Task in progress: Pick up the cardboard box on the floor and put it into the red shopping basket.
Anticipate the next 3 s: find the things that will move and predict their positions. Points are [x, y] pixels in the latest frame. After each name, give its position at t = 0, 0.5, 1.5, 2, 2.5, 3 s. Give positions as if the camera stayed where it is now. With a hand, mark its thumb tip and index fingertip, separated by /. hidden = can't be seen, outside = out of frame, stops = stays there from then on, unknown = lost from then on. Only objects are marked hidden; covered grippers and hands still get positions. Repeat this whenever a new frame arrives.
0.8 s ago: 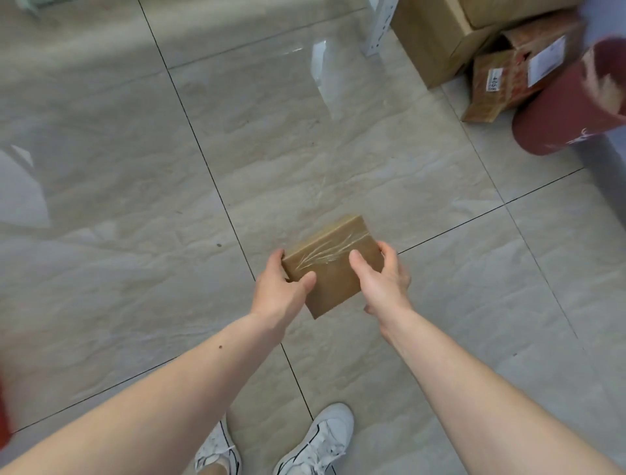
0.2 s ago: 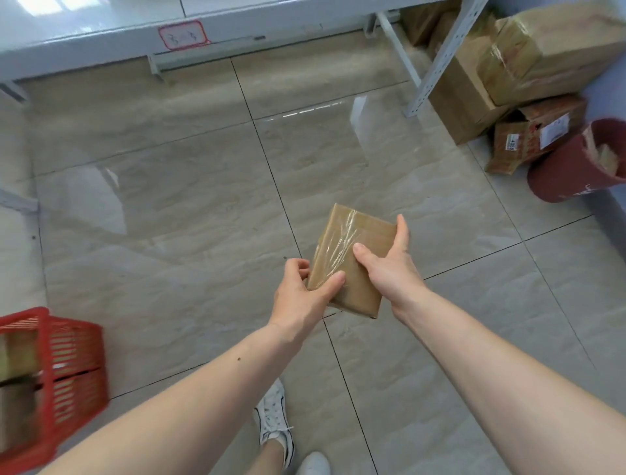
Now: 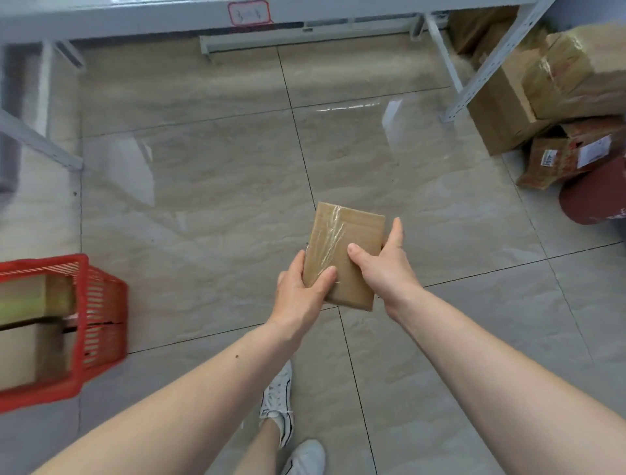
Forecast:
small taped cardboard box: [344, 255] [155, 302] outside outside [25, 343] [38, 341]
left hand: [340, 269]/[326, 252] [136, 320]/[149, 301] outside outside outside/[18, 337] [2, 347]/[26, 339]
right hand: [351, 246]/[399, 218] [141, 310]/[181, 290] outside outside/[16, 311] [23, 361]/[51, 329] [42, 365]/[57, 351]

